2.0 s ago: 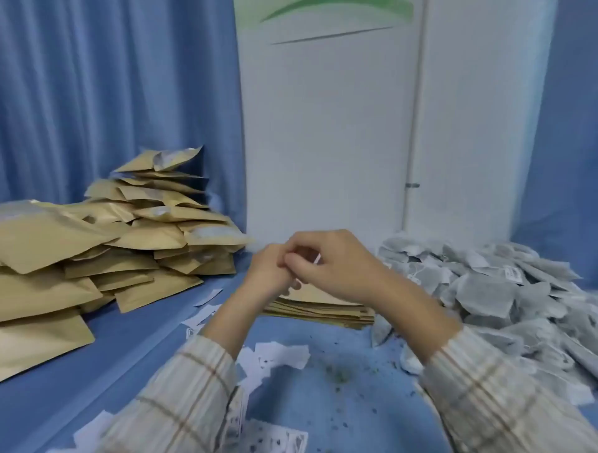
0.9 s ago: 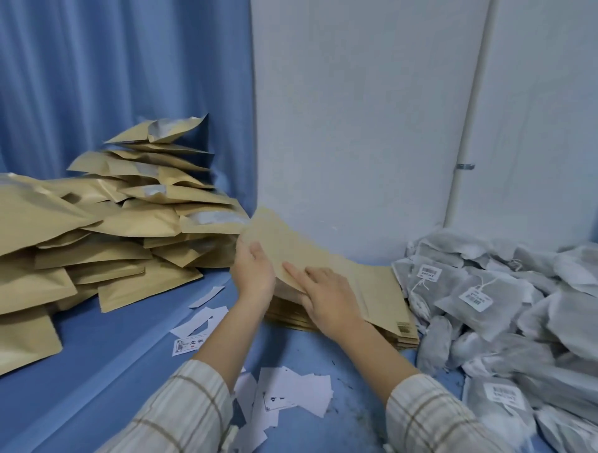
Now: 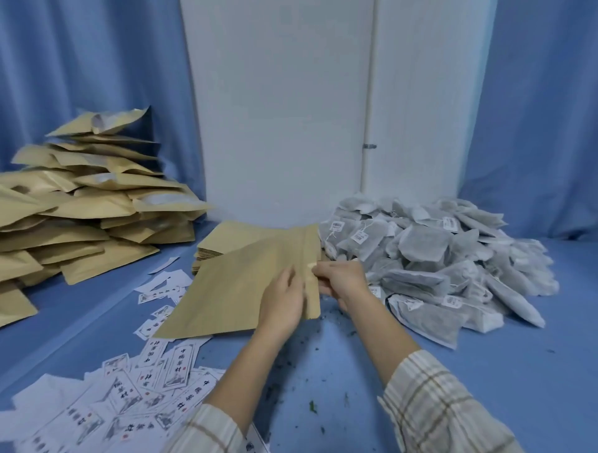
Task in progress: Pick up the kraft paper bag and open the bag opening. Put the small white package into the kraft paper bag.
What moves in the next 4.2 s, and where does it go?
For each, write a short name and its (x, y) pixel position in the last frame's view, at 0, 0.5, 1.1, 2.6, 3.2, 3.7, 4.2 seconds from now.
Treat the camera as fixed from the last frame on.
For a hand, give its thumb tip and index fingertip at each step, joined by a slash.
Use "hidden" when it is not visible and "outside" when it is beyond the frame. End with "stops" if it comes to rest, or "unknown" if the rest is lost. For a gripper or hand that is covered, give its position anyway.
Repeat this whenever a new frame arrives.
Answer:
kraft paper bag: (248, 285) (241, 287) (246, 290) (261, 282) (286, 259) (293, 253) (278, 264)
left hand: (298, 276)/(310, 267) (298, 249)/(289, 257) (290, 245)/(296, 264) (312, 257)/(313, 261) (325, 240)/(325, 240) (373, 232)/(347, 236) (336, 262)/(339, 229)
right hand: (313, 274)/(316, 265) (299, 273)/(291, 270) (301, 256)/(290, 261) (329, 260)/(338, 278) (339, 245)/(331, 250) unknown

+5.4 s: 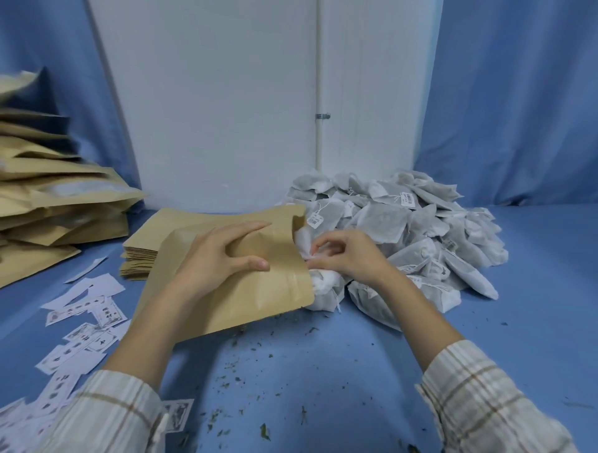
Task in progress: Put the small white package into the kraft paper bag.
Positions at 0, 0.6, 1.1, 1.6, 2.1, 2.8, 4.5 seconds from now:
kraft paper bag: (229, 276) (239, 279) (255, 269) (258, 271) (255, 276) (288, 269) (195, 311)
small white package: (383, 222) (378, 224) (360, 225) hidden hidden hidden hidden
small white package: hidden hidden hidden (375, 221) (381, 236) (373, 243) hidden
left hand: (272, 267)/(274, 224) (299, 255)/(294, 222) (306, 244)/(296, 210) (310, 255)/(308, 222) (314, 258)/(311, 225) (336, 253)/(337, 223) (256, 283)/(262, 259)
right hand: (301, 264)/(311, 257) (366, 243)/(365, 213) (375, 218)/(378, 219) (340, 245)/(329, 239) (401, 227)/(402, 232) (366, 247)/(361, 241) (307, 309)/(316, 281)

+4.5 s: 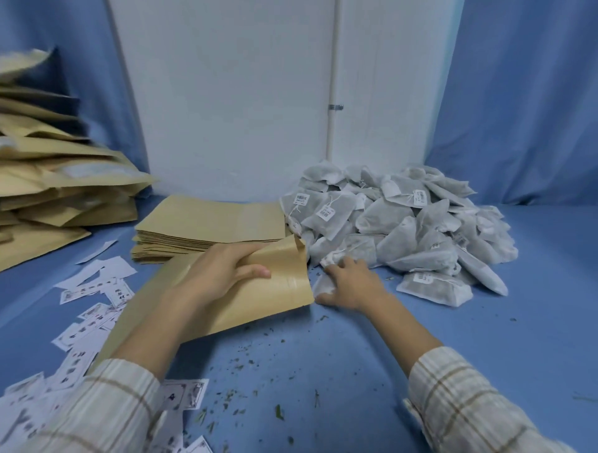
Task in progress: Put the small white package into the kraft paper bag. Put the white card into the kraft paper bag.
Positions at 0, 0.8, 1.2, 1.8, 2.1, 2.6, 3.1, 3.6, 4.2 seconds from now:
kraft paper bag: (210, 294) (237, 282) (112, 293) outside outside outside outside outside (17, 291)
white card: hidden hidden hidden (147, 321) (174, 304) (188, 310) (178, 292) (153, 274) hidden
left hand: (271, 269)/(277, 246) (297, 279)/(308, 248) (201, 284)/(214, 235) (68, 314)/(82, 269) (84, 308)/(94, 266) (89, 305)/(98, 268) (87, 299)/(98, 262) (79, 297)/(91, 260) (84, 256)/(89, 191)
right hand: (317, 298)/(326, 270) (287, 270)/(286, 269) unknown

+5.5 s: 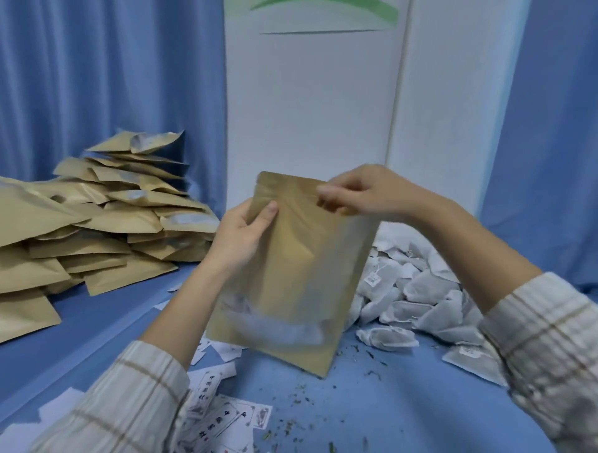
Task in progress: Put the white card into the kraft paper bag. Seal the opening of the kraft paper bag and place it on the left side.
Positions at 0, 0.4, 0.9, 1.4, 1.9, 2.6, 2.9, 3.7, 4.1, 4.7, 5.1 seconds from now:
kraft paper bag: (294, 271) (309, 276) (325, 306) (331, 308) (339, 305) (365, 302) (363, 301) (357, 303) (352, 290) (347, 306) (339, 300)
left hand: (274, 201)/(283, 202) (283, 211)/(295, 213) (277, 213)/(279, 226) (298, 217)/(297, 236) (305, 211)/(305, 226) (311, 212)/(314, 223) (308, 213)/(313, 229) (337, 223)/(335, 228) (326, 219)/(329, 226) (308, 222)/(311, 223) (323, 307)/(321, 294)
right hand: (312, 191)/(314, 212) (345, 231)/(355, 220) (366, 227)/(370, 200) (322, 230)/(329, 221) (312, 218)/(334, 222) (313, 224)/(338, 223) (341, 237)/(384, 221) (337, 207)/(363, 224) (344, 202)/(371, 224) (391, 190)/(415, 221) (382, 243)/(379, 246)

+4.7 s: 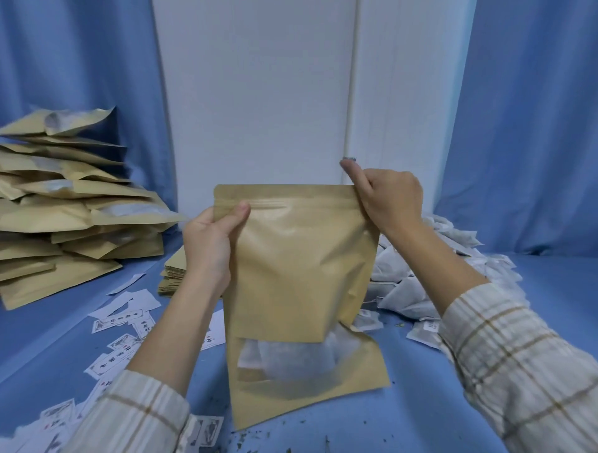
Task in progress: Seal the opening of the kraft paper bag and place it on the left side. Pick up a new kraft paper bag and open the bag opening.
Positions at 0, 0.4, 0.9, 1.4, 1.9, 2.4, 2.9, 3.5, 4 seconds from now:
kraft paper bag: (301, 297) (293, 290) (257, 275) outside outside outside outside outside hidden
kraft paper bag: (178, 259) (178, 259) (178, 259) (178, 259) (178, 259) (229, 260) (168, 211) (237, 315) (244, 356)
left hand: (248, 204)/(249, 206) (272, 302)/(272, 286) (177, 261)/(205, 268) outside (156, 271)/(164, 265) (205, 279)/(205, 285) (186, 257)/(194, 255) (247, 379)/(242, 306) (290, 290)/(288, 304)
right hand: (343, 162)/(371, 196) (337, 224)/(335, 227) (302, 281)/(307, 289) outside (135, 253)/(126, 259) (229, 291)/(236, 284) (219, 282)/(207, 268) (291, 295)/(290, 296) (275, 322)/(285, 330)

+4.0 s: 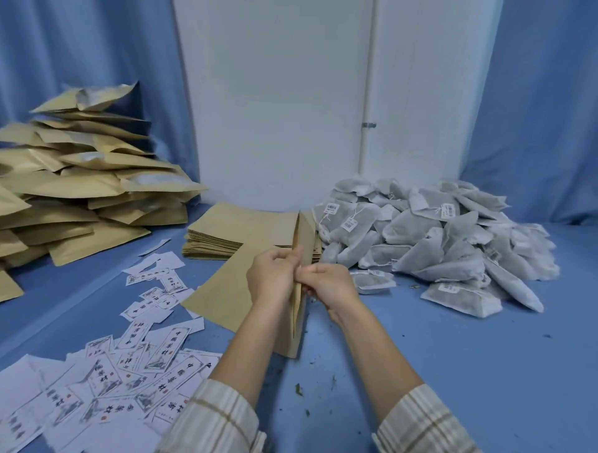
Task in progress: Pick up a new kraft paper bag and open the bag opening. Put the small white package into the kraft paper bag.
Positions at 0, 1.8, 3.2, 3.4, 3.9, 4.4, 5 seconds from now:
kraft paper bag: (252, 290) (266, 255) (328, 287) (328, 285) (344, 285) (320, 284) (346, 283)
small white package: (462, 299) (462, 299) (453, 291) (439, 278) hidden hidden hidden
small white package: hidden hidden hidden hidden (437, 277) (416, 284) hidden
left hand: (301, 244)/(299, 257) (317, 266)/(326, 228) (367, 288)/(375, 258) (364, 283)/(374, 255) (379, 294)/(389, 260) (358, 281)/(363, 253) (377, 285)/(390, 256)
right hand: (287, 273)/(296, 280) (324, 266)/(315, 257) (455, 304)/(442, 278) (437, 287)/(432, 268) (399, 269)/(393, 265) (418, 295)/(422, 271) (400, 288)/(392, 284)

